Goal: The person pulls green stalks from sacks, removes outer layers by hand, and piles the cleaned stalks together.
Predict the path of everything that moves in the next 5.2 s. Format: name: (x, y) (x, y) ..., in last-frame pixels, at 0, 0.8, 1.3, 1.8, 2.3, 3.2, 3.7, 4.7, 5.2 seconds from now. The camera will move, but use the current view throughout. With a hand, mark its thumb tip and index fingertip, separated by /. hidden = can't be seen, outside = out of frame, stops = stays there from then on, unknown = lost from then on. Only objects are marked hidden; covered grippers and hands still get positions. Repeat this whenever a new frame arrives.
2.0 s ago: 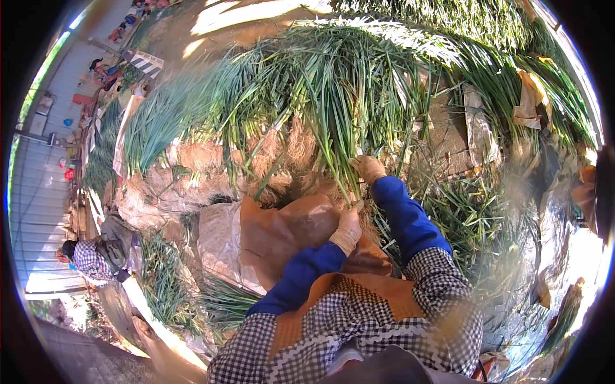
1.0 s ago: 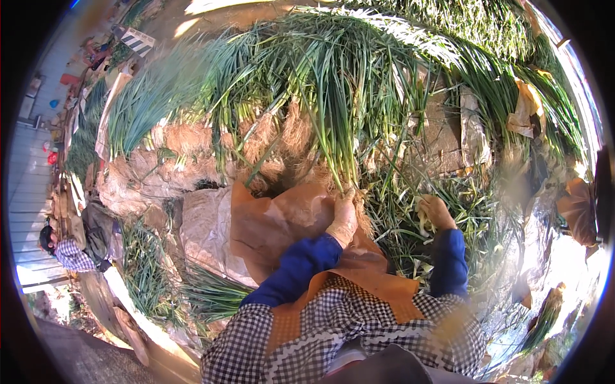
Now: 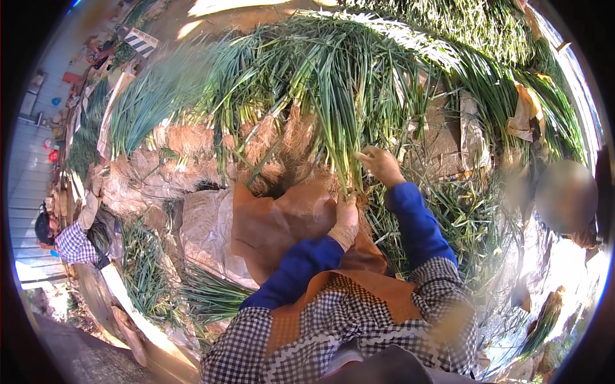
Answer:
left hand: (356, 192)/(355, 187) (354, 190)/(355, 187) (349, 188)/(357, 193) (347, 185)/(353, 191) (348, 190)/(352, 194) (355, 194)/(360, 192) (330, 179)/(334, 174) (352, 195)/(356, 194) (355, 192)/(359, 193)
right hand: (364, 159)/(370, 159) (383, 195)/(384, 198) (359, 155)/(352, 157) (404, 205)/(393, 199) (356, 189)/(353, 192) (362, 187)/(357, 184) (347, 167)/(348, 163) (357, 179)/(356, 177) (379, 179)/(368, 188)

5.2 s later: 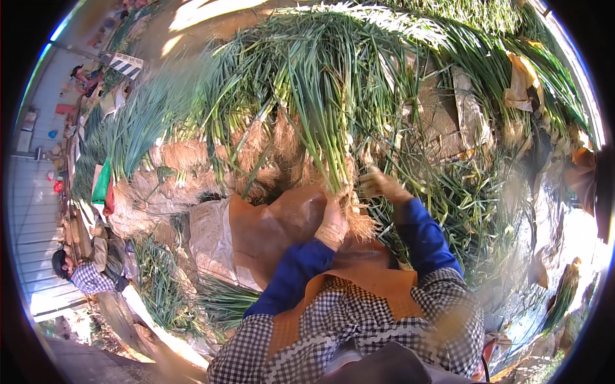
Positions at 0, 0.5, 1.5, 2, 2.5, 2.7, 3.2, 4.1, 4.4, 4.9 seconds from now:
bunch of green stalks with roots: (327, 146) (316, 147) (313, 162) (303, 166) (300, 163) (303, 164) (305, 166) (290, 169) (326, 171) (324, 171)
left hand: (348, 187)/(352, 187) (337, 189)/(345, 184) (368, 202)/(369, 199) (356, 196)/(358, 191) (349, 197)/(358, 195) (349, 198)/(357, 197) (349, 196)/(356, 197) (335, 194)/(341, 187) (378, 212)/(382, 211) (365, 203)/(368, 202)
right hand: (372, 169)/(362, 180) (343, 182)/(341, 186) (356, 173)/(360, 171) (450, 193)/(451, 192) (354, 149)/(345, 148) (361, 135)/(352, 141) (350, 183)/(348, 182) (379, 168)/(372, 170) (382, 198)/(373, 193) (410, 192)/(406, 196)

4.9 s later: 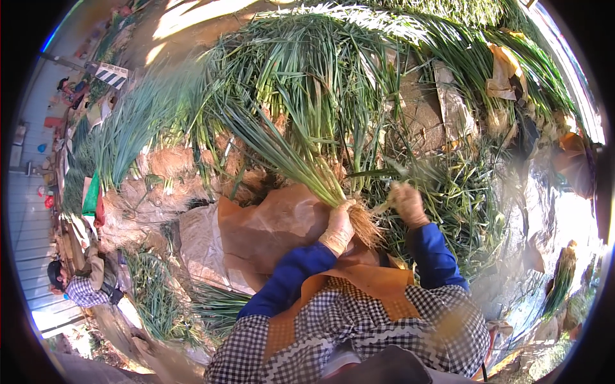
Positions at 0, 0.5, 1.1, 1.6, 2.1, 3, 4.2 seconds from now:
bunch of green stalks with roots: (307, 171) (303, 170) (304, 170) (301, 173) (301, 169) (304, 170) (191, 133)
left hand: (350, 199)/(353, 198) (347, 199)/(352, 197) (352, 203)/(353, 200) (348, 199)/(349, 194) (350, 204)/(350, 201) (350, 201)/(351, 193) (207, 162)/(222, 145)
right hand: (393, 185)/(391, 190) (361, 166)/(351, 173) (354, 167)/(363, 166) (429, 178)/(423, 185) (343, 171)/(355, 169) (378, 178)/(381, 175) (354, 177)/(353, 175)

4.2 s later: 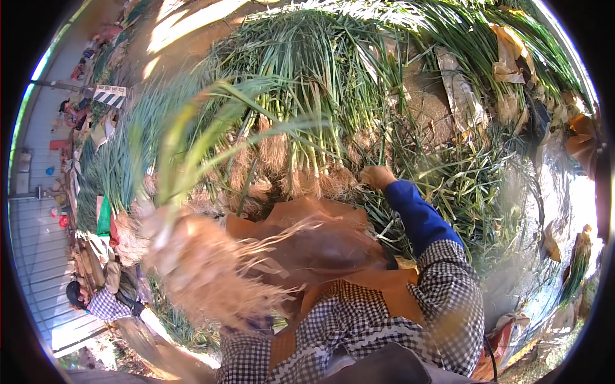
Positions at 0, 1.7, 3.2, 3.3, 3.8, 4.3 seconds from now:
bunch of green stalks with roots: (178, 178) (279, 190) (292, 190) stops
left hand: (199, 203)/(210, 186) (332, 208)/(340, 199) (350, 211)/(354, 206) stops
right hand: (363, 179)/(362, 177) (368, 210)/(361, 212) (344, 174)/(352, 178) (351, 186)/(358, 193) (344, 178)/(350, 176) (349, 184)/(366, 183)

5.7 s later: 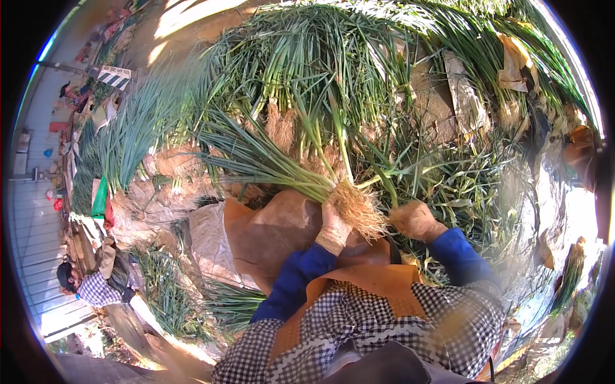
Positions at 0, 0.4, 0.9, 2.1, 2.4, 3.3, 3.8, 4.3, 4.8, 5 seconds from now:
bunch of green stalks with roots: (300, 178) (297, 180) (296, 177) (229, 126) (114, 141) (293, 169) stops
left hand: (337, 190)/(347, 181) (334, 192)/(344, 183) (340, 191)/(347, 183) (233, 185)/(246, 159) (156, 187)/(157, 159) (345, 186)/(353, 181) (350, 186)/(358, 179) (342, 184)/(355, 180) stops
right hand: (395, 220)/(397, 220) (375, 161)/(365, 172) (385, 185)/(386, 200) (347, 162)/(350, 160) (333, 148)/(332, 148) (354, 164)/(361, 172) (385, 163)/(380, 160) (339, 137)/(336, 143) (344, 141)/(341, 145) (362, 175)/(355, 181)

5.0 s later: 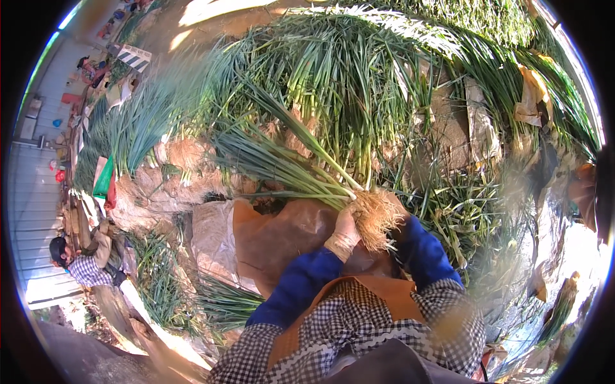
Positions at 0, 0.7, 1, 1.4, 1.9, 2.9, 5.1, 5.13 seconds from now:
bunch of green stalks with roots: (309, 179) (320, 170) (321, 176) (315, 175) (298, 176) (313, 175) (324, 183) (323, 184)
left hand: (360, 201)/(368, 196) (370, 205)/(373, 200) (370, 203)/(375, 200) (364, 202)/(369, 198) (333, 205)/(350, 193) (339, 191)/(353, 185) (361, 209)/(371, 203) (361, 209)/(370, 203)
right hand: (378, 191)/(370, 197) (361, 153)/(362, 151) (429, 188)/(426, 199) (457, 193)/(457, 192) (380, 154)/(375, 154) (481, 201)/(474, 210) (392, 194)/(390, 195) (399, 194)/(397, 199)

